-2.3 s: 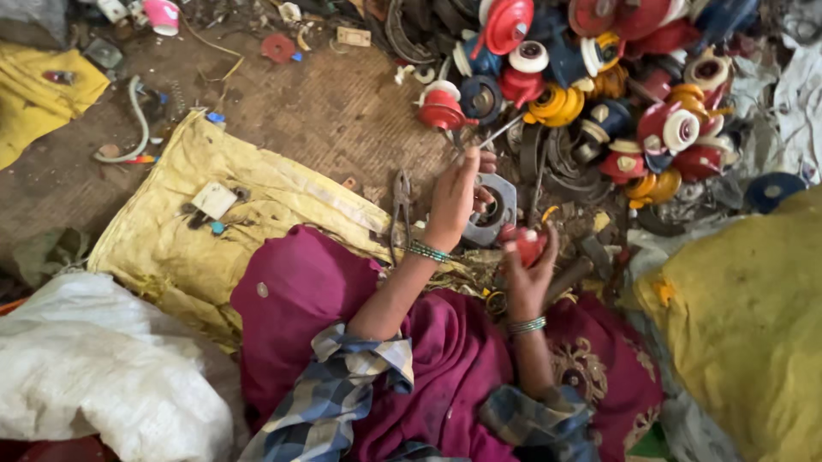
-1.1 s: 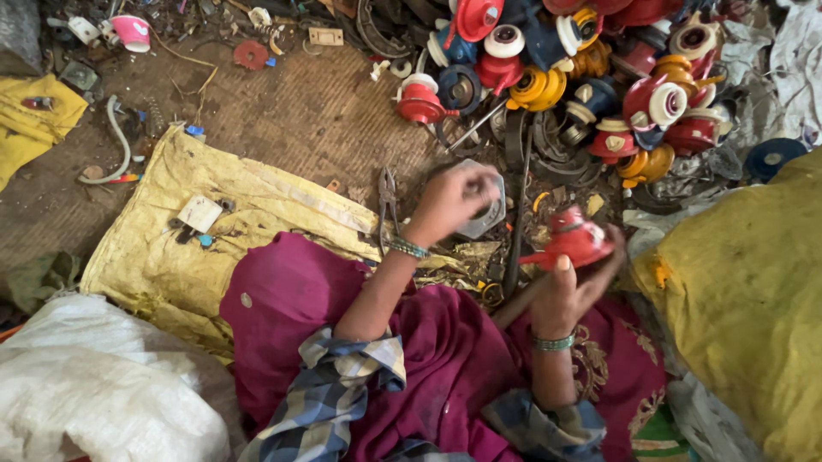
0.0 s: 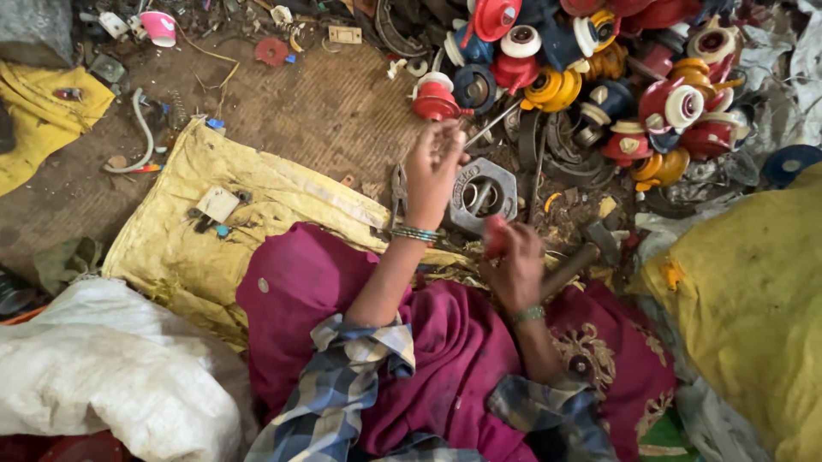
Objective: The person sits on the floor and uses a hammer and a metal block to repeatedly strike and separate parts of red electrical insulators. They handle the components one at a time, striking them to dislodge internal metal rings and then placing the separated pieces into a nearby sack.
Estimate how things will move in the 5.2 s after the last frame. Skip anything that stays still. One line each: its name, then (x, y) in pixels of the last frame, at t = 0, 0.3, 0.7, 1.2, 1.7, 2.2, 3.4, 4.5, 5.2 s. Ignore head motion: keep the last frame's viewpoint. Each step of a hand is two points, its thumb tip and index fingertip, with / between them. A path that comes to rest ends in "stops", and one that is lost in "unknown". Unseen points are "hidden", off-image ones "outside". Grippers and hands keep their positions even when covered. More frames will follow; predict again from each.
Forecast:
red round insulator part with nozzle: (496, 236) (524, 238) (508, 232) (439, 193) (442, 183) (431, 179) (444, 187) (447, 190) (448, 174)
long curved metal blade: (533, 186) (533, 186) (533, 186) (533, 186) (533, 186) (535, 204) (487, 205) (507, 193) (491, 202)
left hand: (460, 138)/(457, 127) (489, 173)/(490, 173) (497, 250)/(479, 216) (433, 198)/(436, 177) (429, 180)/(418, 156) (439, 183)/(422, 170) (451, 197)/(439, 189) (452, 198)/(438, 189) (449, 173)/(438, 181)
right hand: (489, 253)/(520, 231) (529, 253)/(534, 224) (517, 244)/(507, 221) (451, 264)/(460, 239) (504, 244)/(526, 235) (505, 239)/(530, 233) (491, 241)/(489, 242) (490, 249)/(500, 245) (486, 241)/(494, 247)

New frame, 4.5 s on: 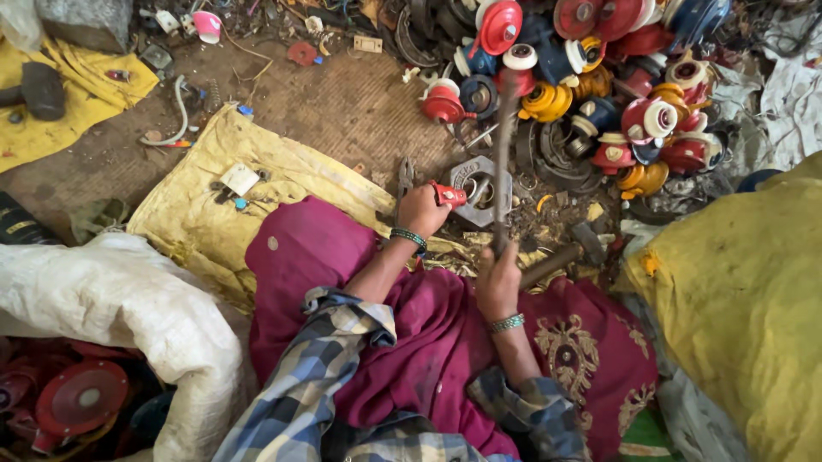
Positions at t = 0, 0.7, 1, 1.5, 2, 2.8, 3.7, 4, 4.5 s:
red round insulator part with nozzle: (448, 195) (450, 178) (443, 185) stops
long curved metal blade: (502, 173) (490, 193) (494, 184) (531, 173) (521, 167) (549, 167) (479, 193) (503, 182) (487, 187)
left hand: (453, 202)/(440, 194) (451, 177)/(440, 184) (452, 199)/(438, 198) (450, 202)/(437, 201) (451, 200)/(436, 198) (449, 201)/(437, 200) (445, 178)/(434, 182) (444, 196)/(437, 186) (438, 204)/(438, 197)
right hand: (485, 250)/(495, 247) (482, 246)/(490, 253) (487, 251)/(492, 252) (503, 250)/(505, 254) (490, 256)/(491, 256) (505, 255)/(497, 257) (475, 251)/(473, 255) (485, 258)/(479, 260) (478, 251)/(473, 259)

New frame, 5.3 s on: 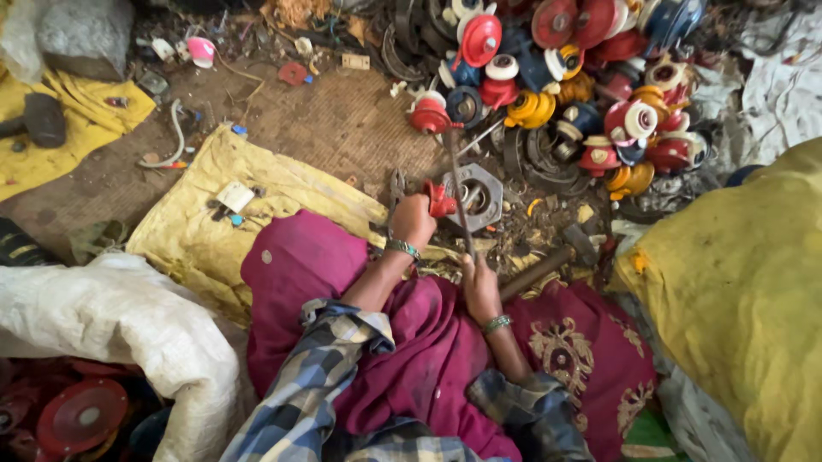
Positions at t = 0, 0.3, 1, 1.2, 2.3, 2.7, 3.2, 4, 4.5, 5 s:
red round insulator part with nozzle: (438, 200) (438, 200) (434, 194) (437, 178) (435, 198) stops
long curved metal blade: (460, 199) (505, 187) (514, 184) (523, 191) (499, 181) (484, 186) (511, 180) (500, 187) (475, 194) (477, 188)
left hand: (433, 211)/(434, 208) (435, 209)/(434, 208) (444, 201)/(433, 195) (442, 188)/(429, 187) (435, 202)/(428, 199) (436, 196)/(424, 202) (437, 194)/(431, 197) (436, 190)/(430, 190) (448, 192)/(430, 185) (436, 197)/(430, 188)
right hand: (470, 257)/(470, 256) (485, 262)/(477, 266) (499, 248)/(490, 257) (514, 245)/(507, 253) (490, 263)/(485, 270) (480, 258)/(474, 261) (489, 265)/(485, 263) (486, 252)/(485, 259) (478, 254)/(478, 260) (478, 257)/(477, 261)

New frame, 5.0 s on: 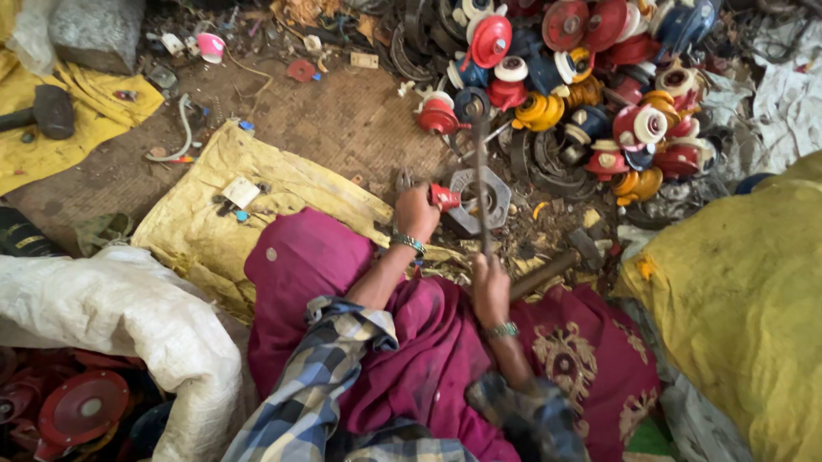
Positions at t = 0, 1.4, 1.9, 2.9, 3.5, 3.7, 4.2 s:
red round insulator part with nozzle: (443, 198) (439, 197) (439, 183) (454, 190) (467, 238) (466, 248) (624, 178)
long curved metal blade: (483, 190) (527, 187) (535, 215) (522, 212) (513, 198) stops
left hand: (441, 198)/(435, 189) (437, 176)/(438, 179) (413, 159)/(426, 162) (434, 167)/(442, 169) (476, 200)/(480, 213) (486, 204)/(480, 229) (405, 145)/(408, 152)
right hand: (482, 259)/(480, 263) (507, 252)/(502, 257) (512, 251)/(513, 258) (503, 256)/(513, 250) (494, 251)/(467, 258) (481, 275)/(462, 286) (599, 237)/(579, 234)

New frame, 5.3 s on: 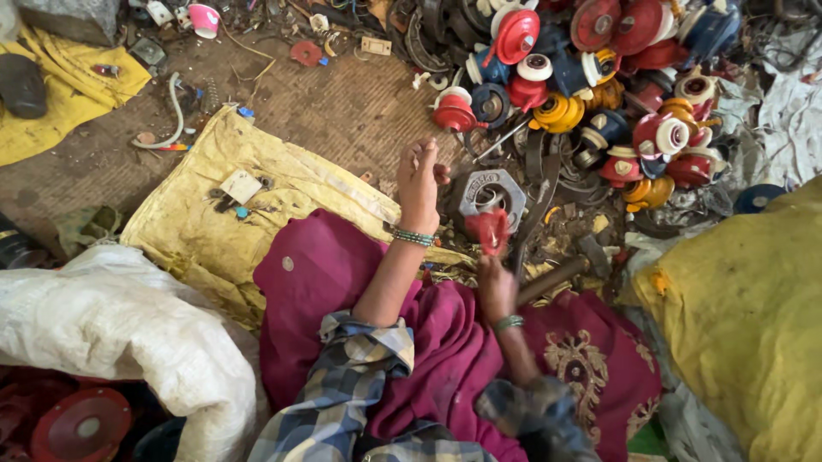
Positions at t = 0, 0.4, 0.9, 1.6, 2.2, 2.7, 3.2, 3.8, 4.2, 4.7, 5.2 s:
red round insulator part with nozzle: (489, 230) (692, 241) (526, 218) (495, 227) (482, 220) (473, 199) (464, 190) (458, 200) (463, 204) (458, 209) (460, 210)
long curved metal blade: (534, 218) (534, 218) (534, 218) (534, 218) (534, 218) (534, 218) (534, 218) (555, 219) (499, 198) (505, 193) (522, 189)
left hand: (429, 145)/(432, 146) (428, 147)/(430, 148) (429, 147)/(432, 148) (470, 173)/(467, 173) (498, 221)/(483, 191) (454, 176)/(489, 169) (470, 193)/(465, 162) (453, 175)/(448, 169) (459, 185)/(448, 179) (448, 187)/(440, 188) (451, 187)/(442, 190)
right hand: (489, 251)/(492, 251) (627, 280)/(608, 265) (520, 264)/(526, 260) (493, 256)/(493, 255) (471, 258)/(481, 251) (488, 261)/(501, 250) (493, 262)/(515, 245) (506, 253)/(514, 252) (482, 258)/(486, 258) (484, 270)/(486, 267) (489, 267)/(492, 266)

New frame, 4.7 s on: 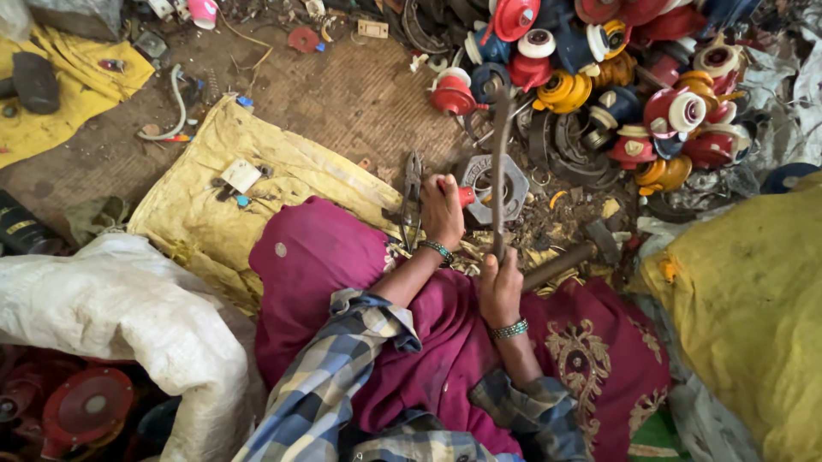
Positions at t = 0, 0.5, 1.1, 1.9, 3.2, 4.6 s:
red round insulator part with nozzle: (462, 195) (465, 196) (463, 195) (493, 197) (474, 186) (513, 222)
long curved metal blade: (498, 176) (518, 172) (476, 189) (558, 193) stops
left hand: (452, 173)/(444, 174) (455, 173)/(447, 177) (455, 171)/(445, 174) (502, 214)/(507, 183) (440, 150)/(490, 143) (490, 188)/(516, 190)
right hand: (489, 257)/(492, 255) (495, 254)/(499, 253) (490, 245)/(493, 243) (518, 244)/(553, 231) (506, 239)/(519, 226) (521, 247)/(499, 230)

